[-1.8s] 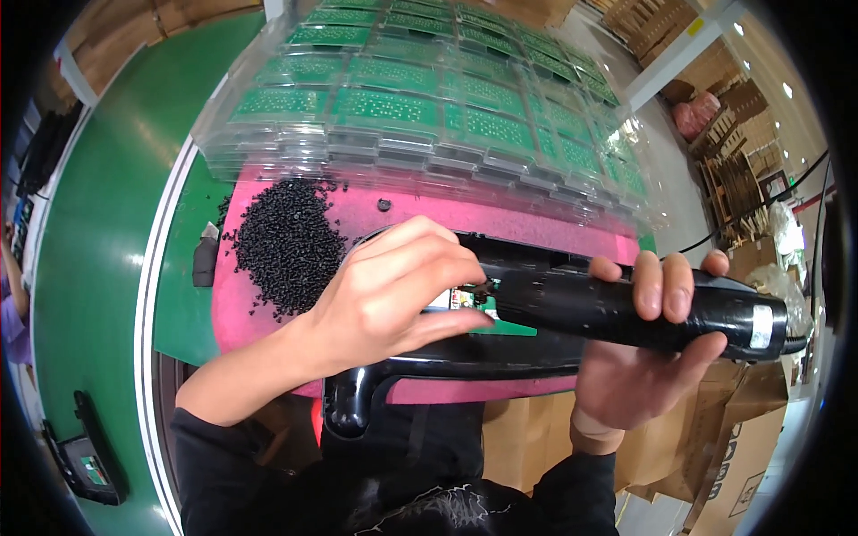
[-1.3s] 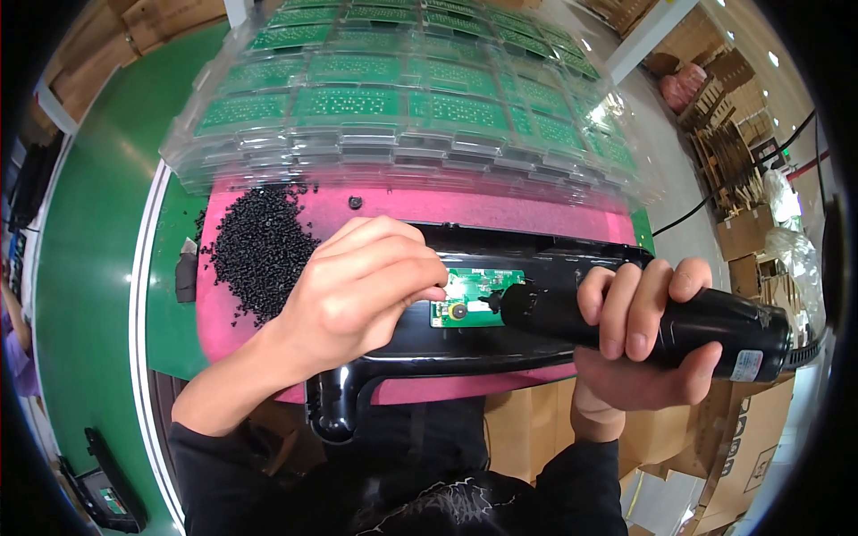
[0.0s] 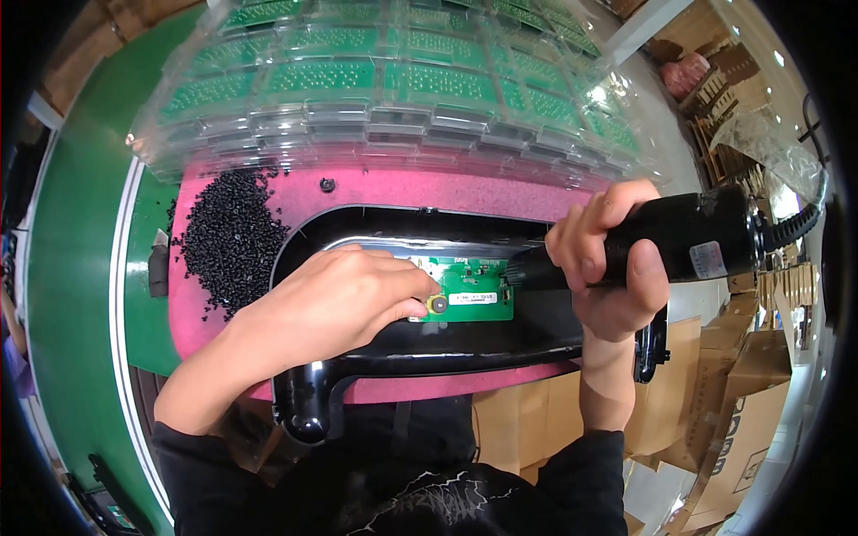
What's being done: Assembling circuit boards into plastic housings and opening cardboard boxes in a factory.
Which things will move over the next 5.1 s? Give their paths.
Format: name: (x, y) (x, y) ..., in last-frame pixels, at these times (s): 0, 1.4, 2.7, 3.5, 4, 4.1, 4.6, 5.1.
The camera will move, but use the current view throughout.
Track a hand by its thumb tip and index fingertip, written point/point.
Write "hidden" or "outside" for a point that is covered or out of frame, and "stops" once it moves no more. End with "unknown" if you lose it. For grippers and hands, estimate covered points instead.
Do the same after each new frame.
black electric screwdriver: (641, 244) (623, 331) (605, 284) (565, 225) (581, 287) (595, 293) (604, 317) (577, 311)
left hand: (423, 317)/(427, 297) (420, 309)/(420, 292) (408, 294)/(393, 281) (401, 282)/(396, 271) (409, 290)/(400, 276) (414, 290)/(405, 274) (426, 312)/(421, 289) (411, 336)/(416, 280)
right hand: (643, 247)/(610, 213) (743, 382)/(718, 322) (675, 313)/(612, 232) (500, 244)/(506, 179) (673, 315)/(615, 248) (716, 340)/(660, 262) (727, 360)/(690, 294) (631, 361)/(577, 281)

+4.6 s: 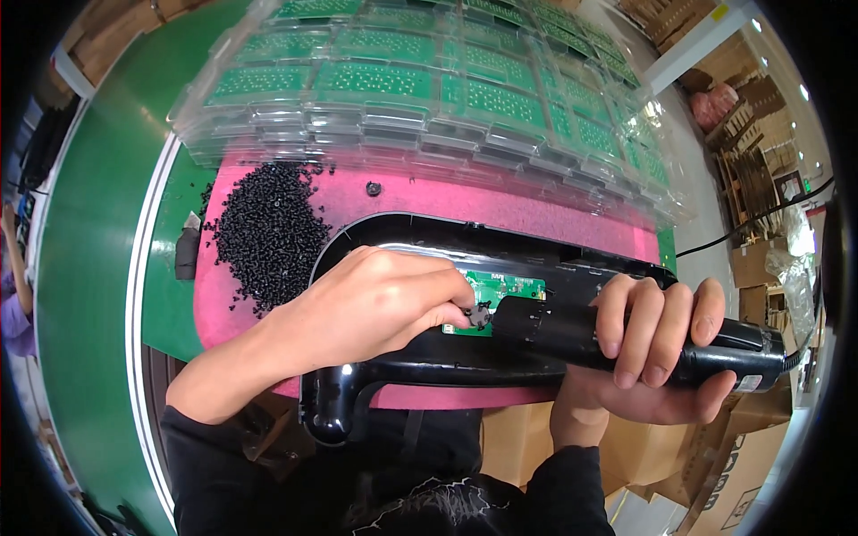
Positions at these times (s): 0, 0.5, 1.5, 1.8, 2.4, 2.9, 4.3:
black electric screwdriver: (633, 342) (621, 332) (627, 318) (622, 317) (665, 346) (672, 322) (608, 240)
black plastic housing with circuit board: (491, 319) (491, 319) (491, 319) (491, 319) (491, 319) (491, 319) (501, 337)
left hand: (462, 323)/(459, 301) (441, 345)/(452, 291) (435, 343)/(456, 291) (444, 360)/(446, 323) (464, 352)/(479, 301) (427, 338)/(463, 282) (403, 269)/(415, 236)
right hand: (738, 388)/(711, 326) (661, 381)/(617, 306) (676, 342)/(614, 298) (713, 322)/(659, 273) (744, 372)/(712, 319) (695, 335)/(667, 282) (679, 216)/(662, 211)

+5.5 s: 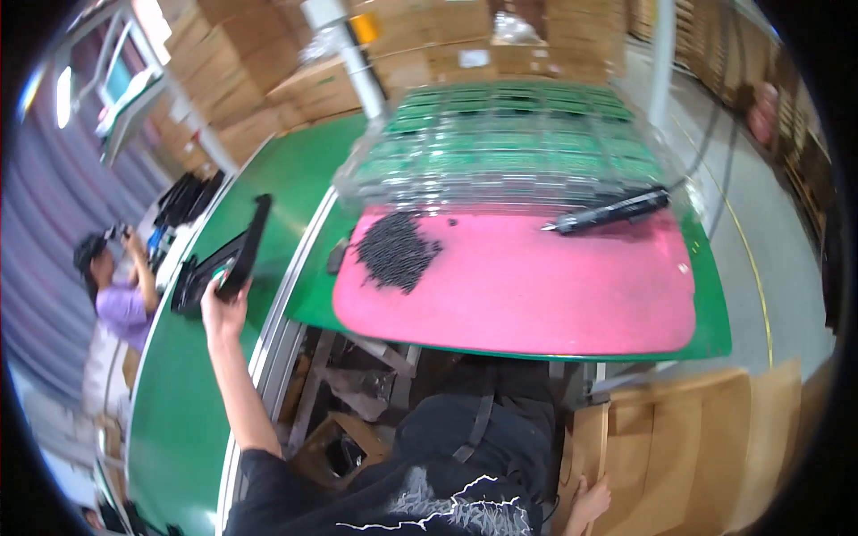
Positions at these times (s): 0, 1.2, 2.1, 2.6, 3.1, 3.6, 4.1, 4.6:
black plastic housing with circuit board: (223, 268) hidden outside outside outside outside outside hidden
plain brown cardboard box: (677, 456) (658, 478) hidden hidden (715, 493) (699, 493) outside hidden
small black box cutter: (337, 257) hidden (763, 437) hidden hidden outside hidden hidden
left hand: (217, 276)/(227, 269) (432, 160)/(425, 138) (751, 433)/(745, 436) unknown
right hand: (582, 480)/(608, 475) (546, 484)/(552, 483) (696, 534)/(715, 535) outside unknown

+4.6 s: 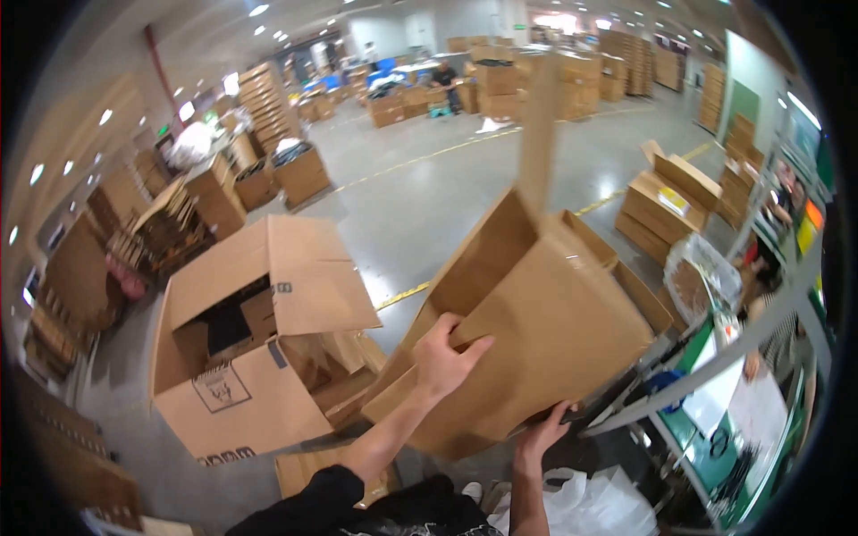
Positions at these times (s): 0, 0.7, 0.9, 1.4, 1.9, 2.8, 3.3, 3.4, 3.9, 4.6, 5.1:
plain brown cardboard box: (516, 335) (472, 137) (423, 136) (406, 262) (406, 262) (406, 262) (406, 262) (406, 262) (402, 265) (401, 265) (400, 257)
small black box cutter: (568, 414) (505, 186) (443, 170) (444, 279) (417, 243) (424, 220) (411, 245) (408, 250) (392, 281) (382, 278) (419, 290)
left hand: (488, 338)/(464, 327) (367, 131)/(375, 142) (343, 178)/(349, 175) (413, 300)/(417, 305) (343, 298)/(348, 299) (309, 263)/(310, 264) (356, 236)/(356, 239) (374, 239)/(375, 242) (387, 265)/(397, 265) (389, 259)/(388, 261) (396, 247)/(395, 249)
right hand: (566, 403)/(564, 395) (495, 173)/(505, 168) (434, 163)/(444, 154) (445, 279)/(444, 280) (412, 241)/(419, 246) (423, 220)/(427, 219) (397, 278)/(399, 278) (389, 294)/(392, 295) (390, 281)/(394, 284) (381, 278)/(387, 280) (419, 290)/(414, 290)

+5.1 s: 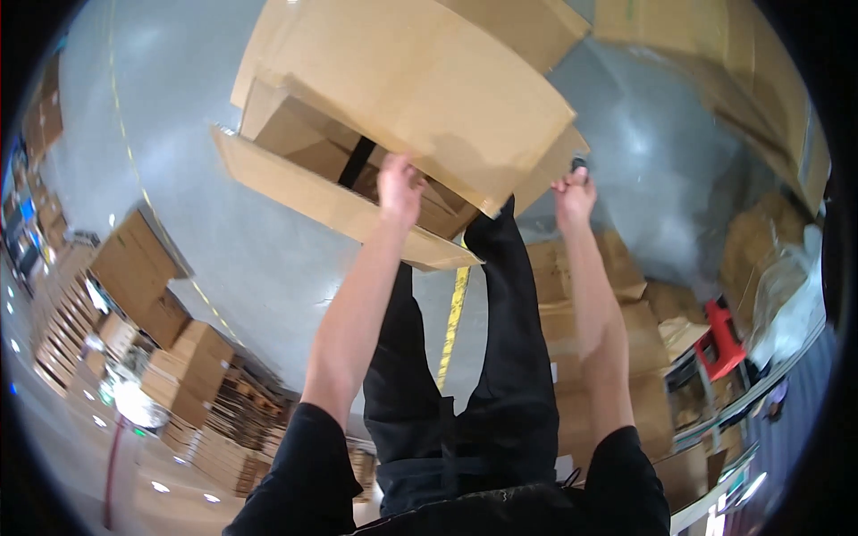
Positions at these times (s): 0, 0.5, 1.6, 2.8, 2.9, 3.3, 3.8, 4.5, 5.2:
plain brown cardboard box: (395, 127) (364, 125) (311, 131) (355, 135) (345, 129) (313, 276) (233, 423) (275, 466) (245, 490)
small black box cutter: (579, 165) (283, 49) (366, 158) (410, 284) (428, 290) (520, 313) (242, 360) (257, 444) (216, 483)
left hand: (405, 153)/(407, 155) (452, 154)/(436, 140) (269, 154)/(270, 145) (268, 166)/(269, 118) (253, 167)/(252, 126) (200, 334)/(197, 314) (266, 462)/(254, 454) (346, 489)/(343, 486) (278, 480)/(275, 482)
right hand: (579, 165)/(567, 172) (292, 47)/(279, 47) (346, 146)/(358, 166) (412, 269)/(427, 255) (431, 277)/(459, 268) (491, 306)/(495, 294) (227, 360)/(228, 346) (265, 450)/(266, 448) (221, 487)/(222, 485)

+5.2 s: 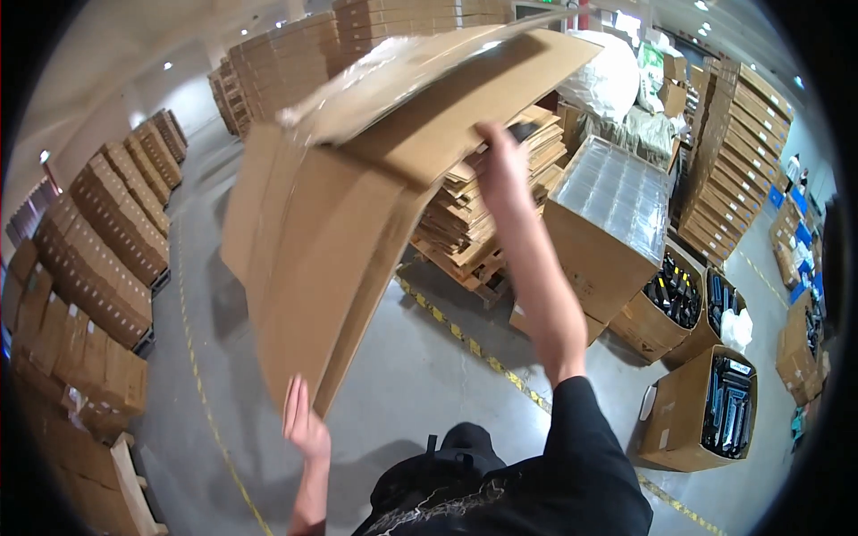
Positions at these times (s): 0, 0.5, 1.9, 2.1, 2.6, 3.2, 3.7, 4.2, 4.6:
plain brown cardboard box: (369, 188) (467, 126) (454, 116) (439, 118) (406, 115) hidden hidden hidden hidden
small black box cutter: (520, 131) (517, 203) (526, 224) (517, 215) (399, 145) (324, 315) (241, 442) (240, 501) (244, 528)
left hand: (303, 404)/(302, 381) (434, 189)/(438, 184) (409, 150)/(409, 153) (386, 163)/(388, 169) (348, 200)/(348, 207) (259, 395)/(263, 402) (292, 519)/(294, 515) outside unknown
right hand: (484, 119)/(480, 121) (507, 195)/(512, 200) (524, 218)/(533, 219) (515, 214)/(520, 214) (398, 147)/(392, 142) (329, 315)/(333, 313) (244, 442)/(245, 441) (246, 502)/(248, 502) (250, 534)/(251, 534)

